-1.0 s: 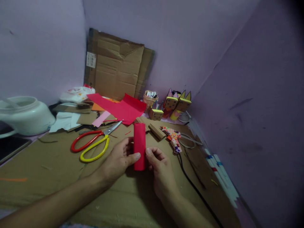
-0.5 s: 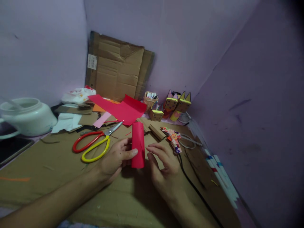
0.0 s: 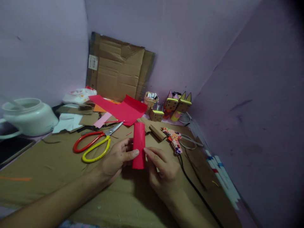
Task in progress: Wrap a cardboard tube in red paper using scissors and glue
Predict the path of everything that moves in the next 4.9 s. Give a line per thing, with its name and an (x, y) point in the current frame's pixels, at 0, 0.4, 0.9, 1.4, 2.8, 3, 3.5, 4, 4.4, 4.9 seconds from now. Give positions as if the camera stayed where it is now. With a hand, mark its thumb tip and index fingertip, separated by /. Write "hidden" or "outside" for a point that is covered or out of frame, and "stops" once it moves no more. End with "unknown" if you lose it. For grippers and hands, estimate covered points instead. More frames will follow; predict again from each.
red paper-wrapped tube: (139, 146) (139, 146) (142, 149) (145, 154) (145, 156) (145, 155) (146, 156) (144, 155) (146, 159) (146, 159)
left hand: (143, 151)/(141, 141) (142, 152)/(140, 141) (145, 153)/(147, 144) (147, 156)/(154, 149) (147, 158)/(153, 151) (147, 159)/(151, 151) (147, 159)/(151, 152) (146, 158)/(149, 150) (148, 163)/(151, 153) (147, 167)/(152, 155)
right hand: (152, 159)/(143, 150) (152, 161)/(141, 150) (150, 150)/(149, 140) (149, 156)/(148, 142) (147, 157)/(148, 145) (147, 158)/(148, 146) (146, 160)/(149, 146) (151, 159)/(149, 144) (152, 150)/(152, 146) (148, 151)/(153, 144)

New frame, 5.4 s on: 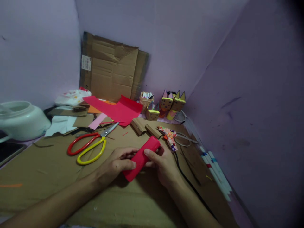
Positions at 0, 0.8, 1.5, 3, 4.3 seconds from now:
red paper-wrapped tube: (142, 158) (141, 159) (146, 153) (145, 147) (152, 145)
left hand: (137, 167)/(146, 154) (142, 164)/(144, 155) (140, 161)/(142, 151) (142, 156)/(140, 154) (130, 144)/(124, 147)
right hand: (144, 150)/(149, 145) (144, 151)/(148, 144) (150, 144)/(154, 142) (158, 138)/(154, 139) (157, 139)/(158, 139)

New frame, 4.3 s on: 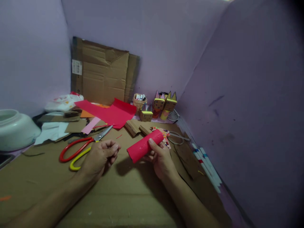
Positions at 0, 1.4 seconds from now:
red paper-wrapped tube: (145, 146) (139, 151)
left hand: (123, 146)/(117, 149) (138, 166)/(135, 164)
right hand: (148, 139)/(151, 140) (155, 135)/(150, 138)

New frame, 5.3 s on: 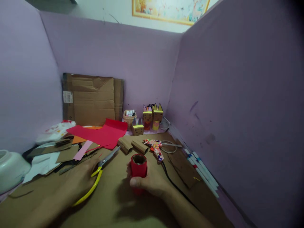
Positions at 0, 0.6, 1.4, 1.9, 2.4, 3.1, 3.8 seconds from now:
red paper-wrapped tube: (139, 172) (132, 167) (133, 171) (124, 168) (125, 168) (126, 164) (125, 154)
red and yellow scissors: (95, 173) (83, 172) stops
left hand: (99, 168)/(105, 159) (124, 171)/(125, 154) (126, 179)/(138, 163) (117, 176)/(131, 166) (119, 176)/(131, 170) (121, 172)/(130, 153) (113, 153)/(114, 157)
right hand: (129, 184)/(128, 167) (124, 179)/(126, 160) (130, 177)/(134, 154) (134, 177)/(127, 171) (132, 176)/(131, 175) (131, 169)/(134, 181) (138, 157)/(138, 165)

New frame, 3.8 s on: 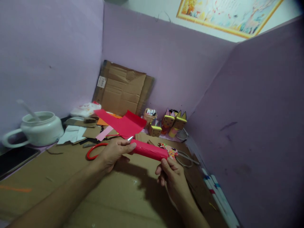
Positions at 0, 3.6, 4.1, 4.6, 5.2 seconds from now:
red paper-wrapped tube: (148, 151) hidden (121, 149) (121, 144) (121, 144)
brown cardboard tube: (140, 140) (140, 140) (140, 140) (141, 149) (142, 161)
brown cardboard tube: (155, 148) (155, 148) (152, 146) (156, 148) (154, 163)
right hand: (161, 158)/(156, 165) (170, 153)/(172, 153) (152, 149)/(153, 143) (154, 147)/(155, 141) (151, 170)/(151, 155)

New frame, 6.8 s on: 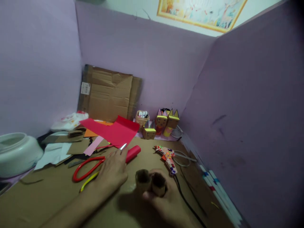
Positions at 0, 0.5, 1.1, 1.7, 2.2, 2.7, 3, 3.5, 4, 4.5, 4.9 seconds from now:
red paper-wrapped tube: (130, 155) (156, 140) (152, 142) stops
brown cardboard tube: (143, 182) (138, 186) (141, 186) (139, 187) (145, 164) (145, 166) (157, 160) (151, 167) (144, 178) (143, 182) (142, 179)
brown cardboard tube: (158, 186) (155, 189) (155, 189) (153, 190) (156, 167) (159, 168) (171, 167) (166, 173) (157, 177) stops
red and yellow scissors: (95, 168) (95, 168) (100, 170) (62, 162) stops
red paper sheet: (116, 132) (116, 132) (116, 132) (116, 132) (116, 132) (114, 142) (113, 149) (123, 173) stops
left hand: (124, 162)/(130, 148) (152, 144)/(155, 137) (93, 176)/(100, 164) (56, 166)/(59, 164) (118, 150)/(121, 148) unknown
right hand: (145, 190)/(147, 177) (140, 201)/(142, 183) (142, 194)/(143, 182) (140, 197)/(142, 185) (146, 163)/(150, 159) (147, 166)/(151, 163) (159, 160)/(162, 155) (150, 172)/(154, 165) (144, 175)/(148, 170) (142, 180)/(143, 172) (142, 179)/(144, 171)

